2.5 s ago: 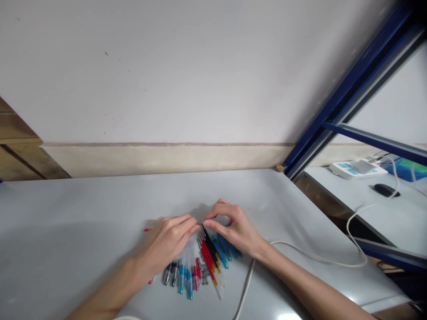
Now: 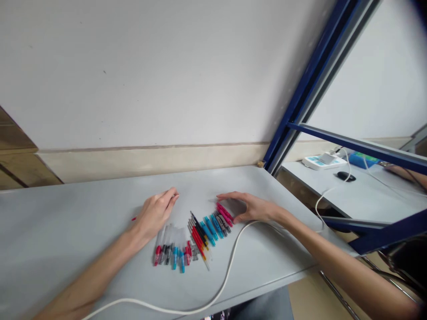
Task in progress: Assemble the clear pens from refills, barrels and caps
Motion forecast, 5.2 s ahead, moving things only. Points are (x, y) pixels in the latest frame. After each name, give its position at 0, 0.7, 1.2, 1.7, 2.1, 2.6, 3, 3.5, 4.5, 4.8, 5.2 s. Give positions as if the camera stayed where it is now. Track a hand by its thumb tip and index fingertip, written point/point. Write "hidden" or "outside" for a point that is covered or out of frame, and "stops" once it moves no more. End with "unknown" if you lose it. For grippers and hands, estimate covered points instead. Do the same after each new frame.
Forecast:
clear pen with red refill: (156, 207) (156, 208) (157, 210) (156, 209) (160, 212) (162, 212) (162, 212) (163, 212) (178, 212) (174, 206) (182, 207)
pink-red pen cap: (224, 214) (214, 179) (223, 184) (214, 186) (206, 188) (196, 198) (195, 198) (195, 196) (187, 206) (190, 202) (196, 204)
left hand: (177, 197)/(177, 202) (176, 200)/(177, 204) (177, 203)/(180, 206) (176, 201)/(178, 203) (181, 206)/(183, 208) (181, 206)/(185, 207) (182, 206)/(186, 207) (182, 205)/(186, 208) (178, 216)/(201, 195) (177, 208)/(181, 204) (183, 208)/(185, 208)
right hand: (234, 224)/(218, 199) (217, 164)/(211, 180) (219, 171)/(220, 185) (212, 185)/(219, 197) (211, 179)/(209, 188) (202, 192)/(199, 194) (201, 194)/(199, 193) (202, 192)/(201, 193) (196, 200)/(199, 210) (196, 202)/(194, 203) (198, 195)/(204, 212)

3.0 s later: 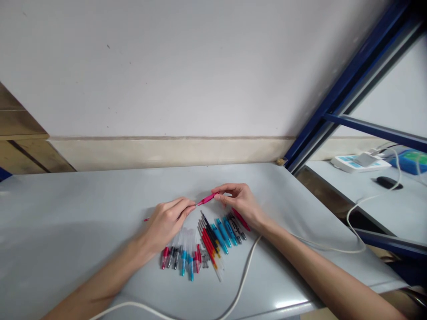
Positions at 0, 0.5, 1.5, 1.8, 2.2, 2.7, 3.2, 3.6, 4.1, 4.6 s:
clear pen with red refill: (171, 212) (172, 212) (189, 215) (185, 208) (193, 209) (192, 205) (192, 206) (196, 207) (196, 196) (196, 191)
pink-red pen cap: (207, 199) (207, 197) (199, 209) (203, 205) (209, 207) (205, 204) (207, 199) (209, 201) (211, 193) (212, 194)
left hand: (193, 207)/(197, 209) (193, 207)/(197, 209) (188, 218)/(216, 199) (187, 209)/(192, 204) (194, 210)/(196, 209) (193, 208)/(197, 205) (195, 211)/(193, 209) (195, 211)/(195, 209) (185, 196)/(190, 194) (184, 199)/(193, 191)
right hand: (215, 196)/(212, 193) (215, 194)/(214, 194) (209, 203)/(211, 214) (209, 205)/(207, 206) (211, 197)/(217, 215) (209, 199)/(211, 210) (211, 196)/(210, 203) (211, 194)/(216, 208) (214, 189)/(218, 197) (242, 190)/(242, 188)

